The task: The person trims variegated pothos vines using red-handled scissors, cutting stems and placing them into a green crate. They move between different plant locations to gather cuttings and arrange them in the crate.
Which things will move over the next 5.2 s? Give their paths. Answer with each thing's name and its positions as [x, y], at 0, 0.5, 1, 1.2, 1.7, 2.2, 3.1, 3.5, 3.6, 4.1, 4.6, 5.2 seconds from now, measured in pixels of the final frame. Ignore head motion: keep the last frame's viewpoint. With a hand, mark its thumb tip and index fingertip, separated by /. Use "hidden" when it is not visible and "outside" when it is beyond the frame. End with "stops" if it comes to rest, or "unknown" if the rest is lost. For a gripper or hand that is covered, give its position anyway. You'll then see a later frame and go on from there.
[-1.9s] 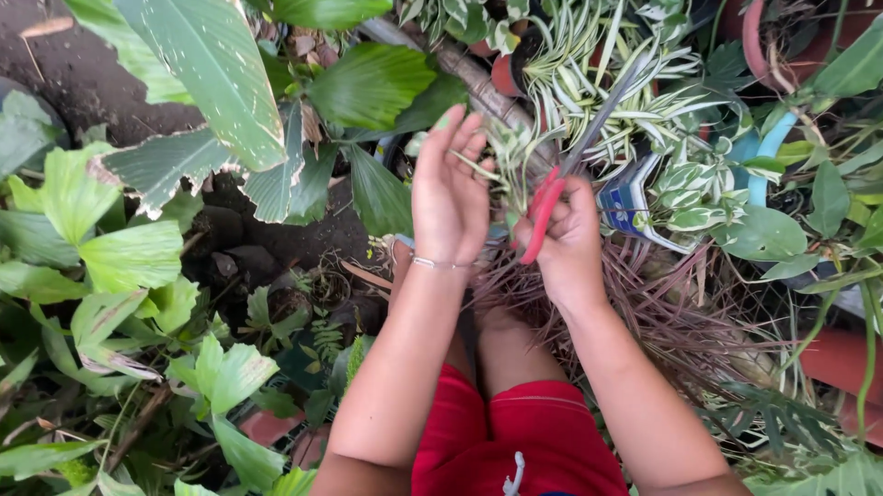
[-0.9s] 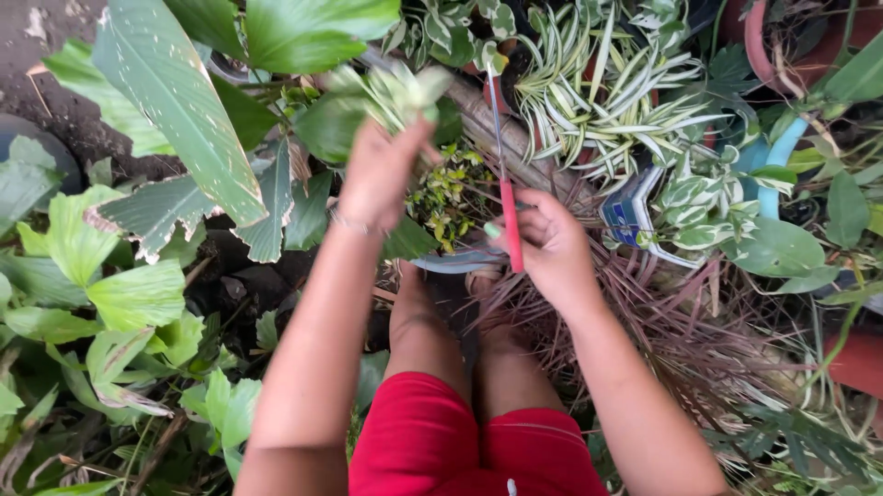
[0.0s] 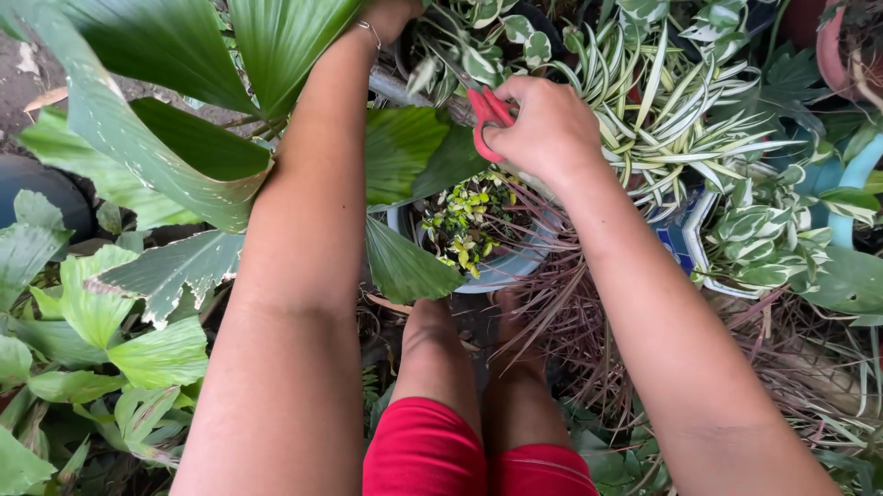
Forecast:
red-handled scissors: [477, 99] [475, 93] [639, 267] [701, 363] outside outside outside outside outside outside outside outside
bunch of variegated pothos cuttings: hidden hidden [413, 204] [474, 342] outside outside outside outside outside outside outside outside
variegated pothos vine cutting: [462, 58] [468, 53] [500, 193] [635, 419] hidden outside outside outside outside outside outside outside
right hand: [486, 136]/[497, 103] [484, 130]/[493, 101] [658, 327]/[652, 278] [699, 428]/[702, 365] outside outside outside outside outside outside outside outside

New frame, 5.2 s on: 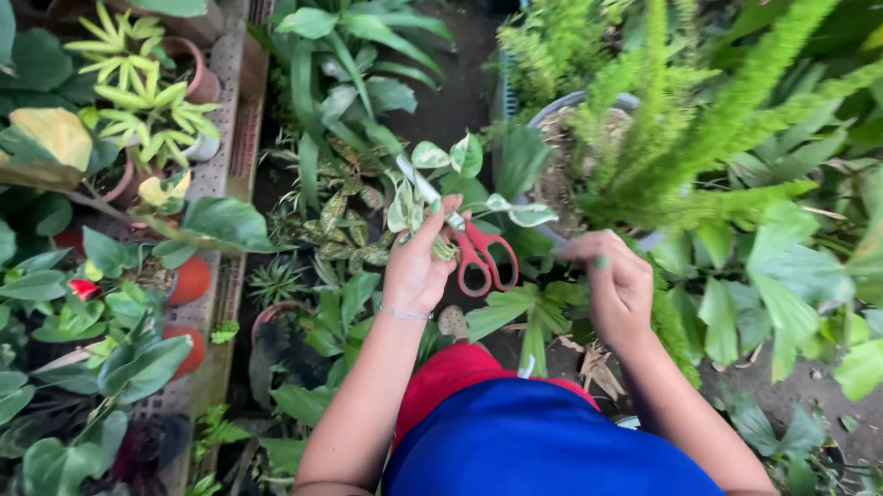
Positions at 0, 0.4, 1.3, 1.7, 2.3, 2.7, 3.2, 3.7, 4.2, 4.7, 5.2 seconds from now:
red-handled scissors: [466, 234] [397, 185] [346, 34] outside outside outside outside outside outside outside outside
bunch of variegated pothos cuttings: [414, 207] [360, 165] [349, 9] outside outside outside outside outside outside outside outside
variegated pothos vine cutting: [490, 196] [441, 153] outside outside outside outside outside outside outside outside outside
left hand: [439, 213]/[454, 202] [384, 165]/[398, 154] [364, 25]/[369, 19] outside outside outside outside outside outside outside outside
right hand: [588, 254]/[569, 261] [438, 200]/[437, 181] [374, 7]/outside outside outside outside outside outside outside outside outside

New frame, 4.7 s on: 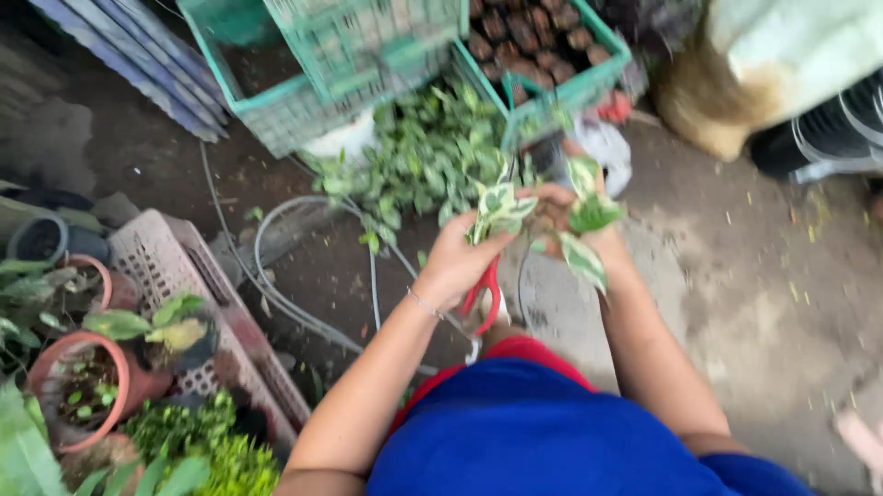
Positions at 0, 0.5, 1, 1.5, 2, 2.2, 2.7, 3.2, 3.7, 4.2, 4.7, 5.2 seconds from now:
red-handled scissors: [490, 273] [429, 111] [282, 28] outside outside outside outside outside stops
bunch of variegated pothos cuttings: [499, 209] [423, 60] outside outside outside outside outside outside outside outside outside outside
variegated pothos vine cutting: [585, 218] outside outside outside outside outside outside outside outside outside outside outside
left hand: [511, 234]/[516, 222] [437, 76]/[437, 68] outside outside outside outside outside outside outside outside outside outside
right hand: [536, 241]/[565, 161] [464, 37]/[454, 13] outside outside outside outside outside outside outside outside outside outside

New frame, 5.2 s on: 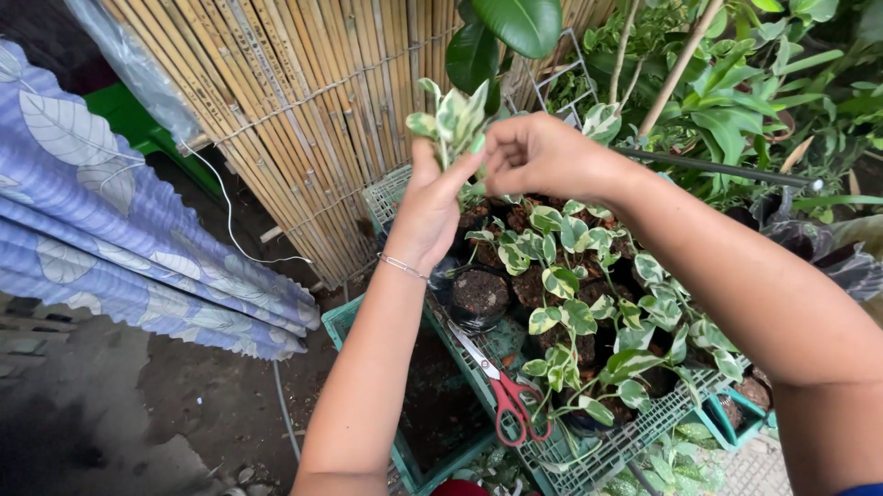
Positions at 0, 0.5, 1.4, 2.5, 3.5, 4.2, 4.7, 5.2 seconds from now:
bunch of variegated pothos cuttings: [453, 121] [465, 134] [390, 175] [447, 160] [439, 157] stops
small variegated pothos sprig: hidden [550, 87] [503, 104] [477, 133] [460, 132] [455, 141] [453, 144] [474, 142]
left hand: [470, 150]/[448, 117] [506, 165]/[496, 153] [416, 187]/[417, 174] [449, 183]/[439, 166] [449, 178]/[441, 168] [446, 178]/[440, 169] [448, 177]/[440, 167] [445, 178]/[436, 159]
right hand: [490, 188]/[484, 172] [533, 132]/[536, 125] [506, 139]/[503, 122] [495, 165]/[493, 146] [496, 175]/[490, 157] [493, 175]/[470, 162] [491, 182]/[465, 159] [496, 168]/[478, 148]

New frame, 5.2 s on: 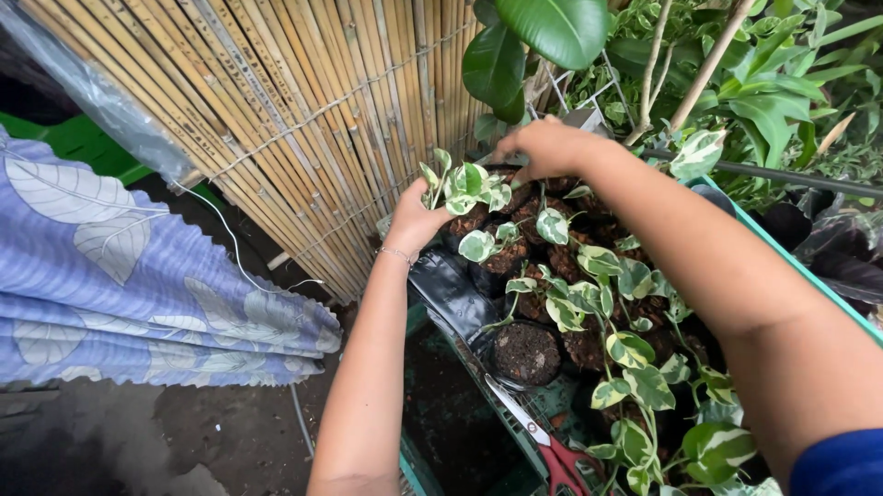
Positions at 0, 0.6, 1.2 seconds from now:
bunch of variegated pothos cuttings: [448, 183] [490, 186] [494, 144]
left hand: [463, 205]/[451, 181] [504, 223]/[477, 159] [503, 176]/[484, 166]
right hand: [521, 187]/[498, 164] [519, 211]/[498, 173] [528, 202]/[517, 171]

